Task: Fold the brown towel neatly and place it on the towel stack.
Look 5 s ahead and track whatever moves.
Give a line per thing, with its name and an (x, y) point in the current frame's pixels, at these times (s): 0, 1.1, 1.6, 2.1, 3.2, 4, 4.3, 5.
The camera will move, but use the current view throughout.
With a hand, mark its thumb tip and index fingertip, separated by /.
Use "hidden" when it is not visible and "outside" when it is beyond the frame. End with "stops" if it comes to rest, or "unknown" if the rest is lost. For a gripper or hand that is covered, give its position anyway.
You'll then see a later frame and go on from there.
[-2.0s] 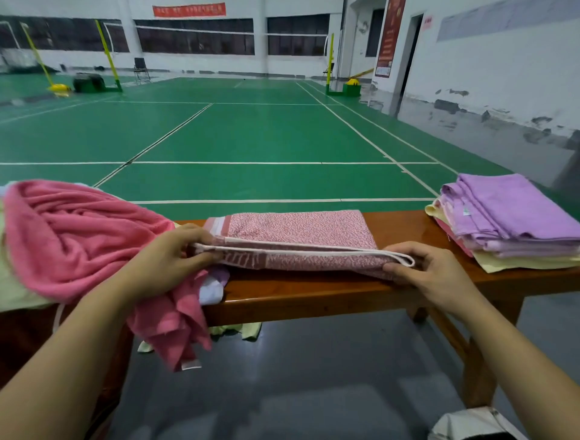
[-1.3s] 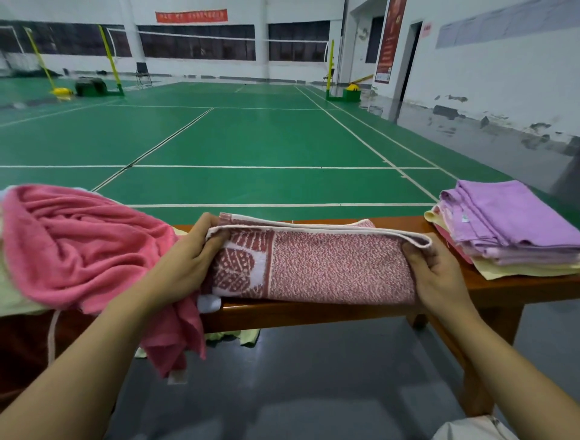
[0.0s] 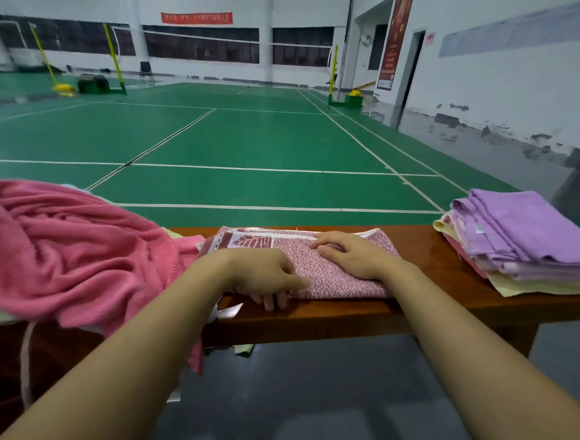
reddish-brown speckled towel: (308, 263) (319, 281) (298, 206) (301, 233) (292, 269) (318, 242) (374, 220) (494, 225)
left hand: (312, 277)/(293, 295) (283, 219)/(264, 232) (261, 162)/(253, 144) (268, 195)/(256, 155) (274, 255)/(254, 266) (296, 221)/(279, 228) (366, 208)/(341, 211) (508, 206)/(492, 191)
right hand: (318, 249)/(309, 248) (317, 225)/(333, 239) (338, 166)/(336, 171) (313, 205)/(320, 198) (298, 245)/(317, 248) (338, 210)/(351, 209) (411, 187)/(427, 185) (505, 196)/(493, 193)

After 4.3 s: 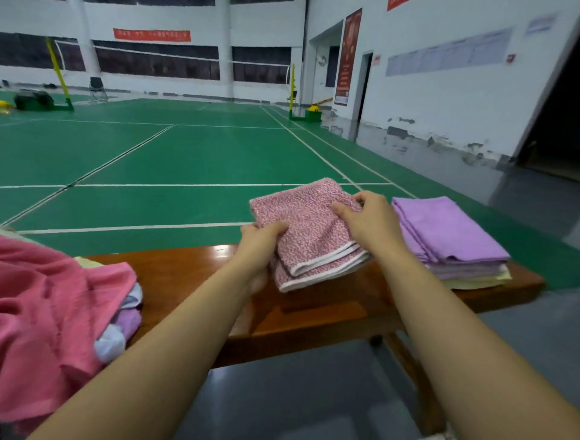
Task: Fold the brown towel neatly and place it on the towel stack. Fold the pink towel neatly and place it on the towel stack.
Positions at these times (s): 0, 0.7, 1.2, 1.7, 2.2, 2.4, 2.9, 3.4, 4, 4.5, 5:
reddish-brown speckled towel: (313, 231) (436, 228) (427, 227) (429, 217) stops
pink towel: (50, 322) (50, 322) (50, 322) (50, 322) (18, 318) outside (36, 318) (166, 292) (201, 277) (184, 278) (143, 287)
left hand: (291, 222)/(273, 226) (424, 212)/(412, 199) (411, 217)/(389, 205) (298, 208)/(283, 192) (16, 257)/(7, 256) outside (60, 258)/(57, 239) (180, 254)/(156, 247) (159, 243)/(176, 254) (113, 236)/(114, 249) (135, 201)/(133, 207)
right hand: (332, 199)/(350, 196) (419, 203)/(415, 200) (412, 208)/(412, 208) (337, 195)/(339, 189) (64, 258)/(101, 281) (53, 277)/(73, 294) (99, 275)/(130, 272) (250, 229)/(268, 224) (322, 198)/(334, 210) (339, 223)/(358, 230) (224, 209)/(223, 205)

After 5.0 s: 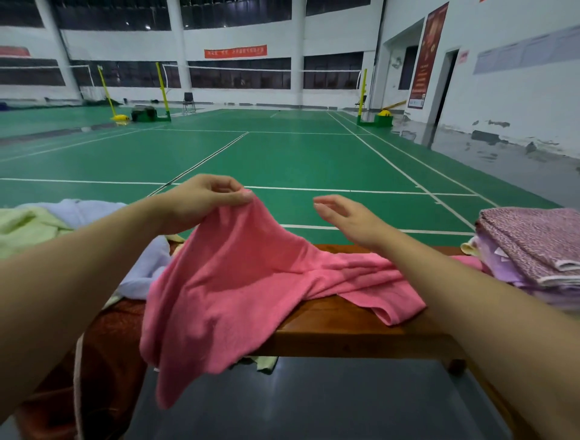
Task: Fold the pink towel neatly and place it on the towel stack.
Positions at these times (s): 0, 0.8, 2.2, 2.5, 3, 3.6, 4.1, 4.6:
pink towel: (263, 272) (273, 261) (294, 243) (295, 234) (294, 199) (307, 269) (300, 288) (311, 292)
left hand: (258, 198)/(249, 203) (191, 219)/(163, 233) (175, 188)/(145, 205) (187, 202)/(152, 220) (182, 173)/(152, 194) (185, 270)/(171, 277) (160, 312)/(104, 335) (257, 319)/(213, 327)
right hand: (319, 211)/(315, 207) (374, 220)/(383, 238) (415, 227)/(437, 251) (418, 191)/(426, 218) (440, 155)/(447, 182) (448, 295)/(479, 315) (455, 330)/(495, 353) (456, 275)/(474, 296)

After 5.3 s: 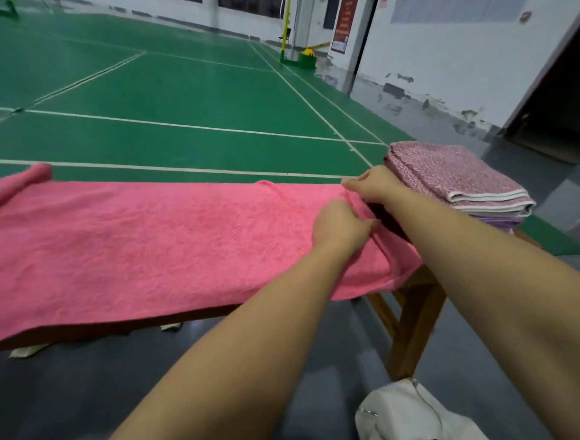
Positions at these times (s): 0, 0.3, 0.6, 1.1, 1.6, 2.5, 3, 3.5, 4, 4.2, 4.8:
pink towel: (181, 249) (186, 251) (186, 248) (125, 235) (68, 235) (62, 259) (68, 262) (108, 253) (185, 238) (219, 231) (233, 221)
left hand: (373, 223)/(359, 229) (384, 221)/(363, 212) (375, 227)/(361, 233) (285, 183)/(298, 201) (211, 197)/(211, 211) outside outside outside (59, 178)/(78, 178) (101, 186)/(116, 171) (122, 180)/(119, 161)
right hand: (342, 184)/(358, 196) (342, 190)/(357, 200) (353, 157)/(351, 168) (315, 161)/(316, 148) (234, 159)/(240, 153) outside (8, 135)/(15, 161) (198, 204)/(222, 207) (271, 187)/(278, 186) (297, 177)/(299, 179) (323, 172)/(323, 166)

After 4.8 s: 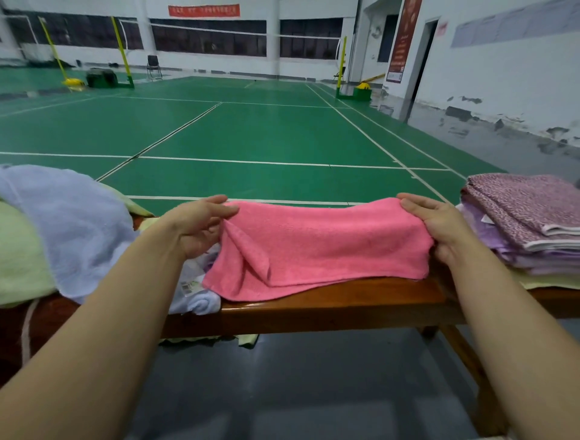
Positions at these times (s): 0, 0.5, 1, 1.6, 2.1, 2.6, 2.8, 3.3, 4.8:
pink towel: (317, 247) (316, 199) (319, 172) (330, 231) (335, 254) (342, 252) (353, 250) (345, 253) (353, 232)
left hand: (237, 213)/(233, 198) (224, 150)/(211, 134) (208, 109)/(205, 86) (245, 192)/(242, 162) (313, 207)/(310, 205) (337, 245)/(327, 223) (350, 246)/(337, 223) (284, 198)/(281, 183) (315, 213)/(288, 207)
right hand: (399, 204)/(399, 198) (418, 171)/(427, 158) (439, 127)/(455, 104) (402, 209)/(407, 181) (395, 236)/(411, 234) (403, 229)/(398, 217) (417, 216)/(413, 204) (371, 184)/(369, 170) (377, 196)/(382, 189)

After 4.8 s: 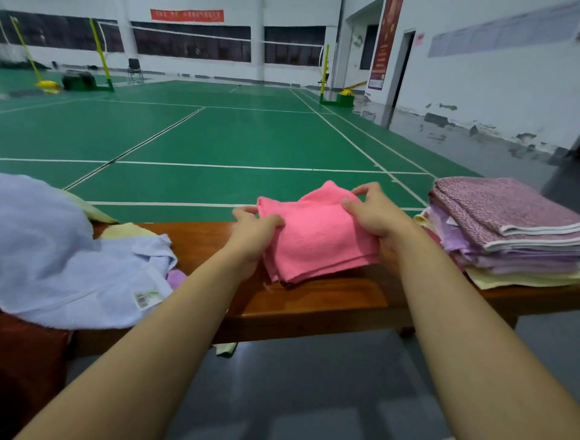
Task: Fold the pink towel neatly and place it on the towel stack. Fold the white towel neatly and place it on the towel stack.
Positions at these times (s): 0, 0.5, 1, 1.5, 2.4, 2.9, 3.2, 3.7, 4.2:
pink towel: (319, 236) (509, 159) (504, 203) (482, 203) stops
bluish-white towel: (68, 259) (68, 259) (68, 259) (68, 259) (15, 246) (243, 239) (289, 250) (279, 248) (309, 273)
left hand: (284, 217)/(259, 211) (441, 154)/(429, 151) (480, 211)/(457, 193) (312, 208)/(295, 193) (157, 209)/(151, 202) (238, 237)/(232, 227) (258, 254)/(254, 239) (259, 251)/(250, 239) (283, 259)/(277, 259)
right hand: (346, 199)/(351, 193) (497, 136)/(501, 129) (504, 180)/(501, 179) (337, 182)/(343, 166) (209, 206)/(201, 218) (352, 212)/(366, 218) (375, 222)/(386, 228) (298, 239)/(305, 231) (352, 237)/(346, 228)

